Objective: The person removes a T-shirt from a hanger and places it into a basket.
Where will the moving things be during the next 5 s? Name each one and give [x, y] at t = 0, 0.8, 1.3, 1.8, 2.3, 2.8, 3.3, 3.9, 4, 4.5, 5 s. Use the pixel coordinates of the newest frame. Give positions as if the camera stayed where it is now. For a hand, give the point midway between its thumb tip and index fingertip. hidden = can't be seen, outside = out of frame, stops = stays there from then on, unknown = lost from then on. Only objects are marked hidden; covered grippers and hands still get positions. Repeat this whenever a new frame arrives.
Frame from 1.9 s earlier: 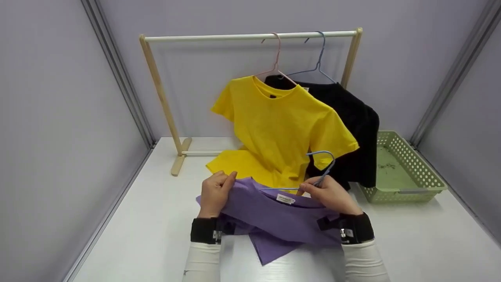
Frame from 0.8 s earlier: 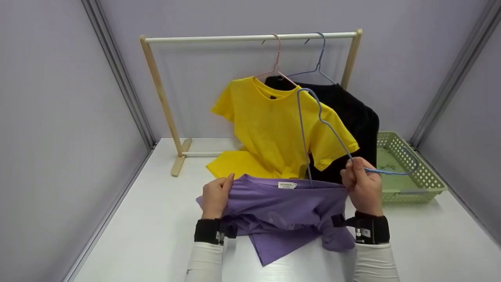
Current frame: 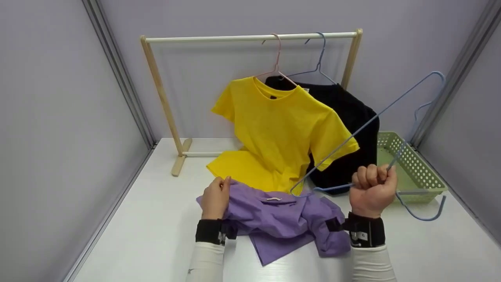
purple T-shirt: [278, 218] [276, 221] [276, 221] [276, 221] [276, 221] [276, 221] [275, 215] [265, 212] [265, 211] [281, 197] [308, 189]
blue wire hanger: [380, 153] [351, 159] [345, 159] [335, 152] [298, 133] [233, 113] [199, 123] [188, 111] [186, 107] [176, 83] [170, 79]
left hand: [229, 181] [299, 196] [292, 199] [287, 198] [269, 186] [237, 172] [215, 169] [201, 146] [199, 140] [188, 112] [182, 101]
right hand: [386, 173] [357, 176] [353, 176] [339, 169] [318, 161] [281, 175] [258, 231] [265, 210] [266, 204] [283, 176] [326, 160]

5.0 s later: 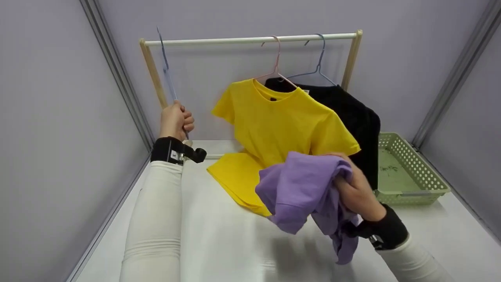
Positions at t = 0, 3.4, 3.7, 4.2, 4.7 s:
purple T-shirt: [309, 192] [393, 161] [391, 174] stops
blue wire hanger: [169, 82] [175, 93] stops
right hand: [326, 162] [376, 169] [396, 148] [382, 104] unknown

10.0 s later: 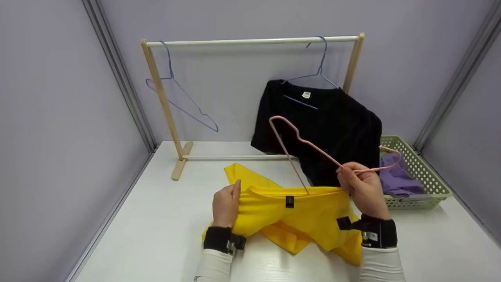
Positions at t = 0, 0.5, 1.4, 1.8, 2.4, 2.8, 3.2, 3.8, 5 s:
yellow T-shirt: [288, 216] [283, 220] [275, 220] [275, 220] [275, 220] [275, 220] [275, 220] [275, 220] [298, 210]
pink wire hanger: [325, 166] [358, 152] [368, 152] [346, 154] [333, 160] [319, 155] [275, 137] [252, 138] [245, 137]
left hand: [238, 189] [243, 192] [261, 181] [297, 195] [292, 206] [284, 200] [265, 189] [253, 184] [254, 162]
right hand: [341, 169] [375, 162] [374, 173] [350, 177] [342, 174] [315, 167] [297, 170] [276, 199] [313, 188]

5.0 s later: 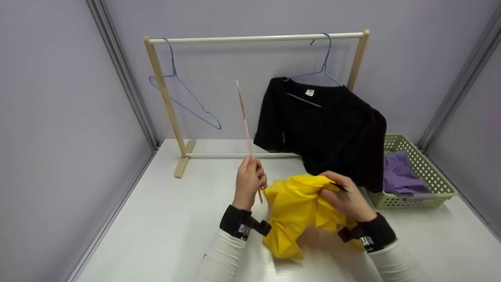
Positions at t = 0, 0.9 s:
pink wire hanger: [247, 135] [220, 83]
left hand: [257, 160] [239, 103]

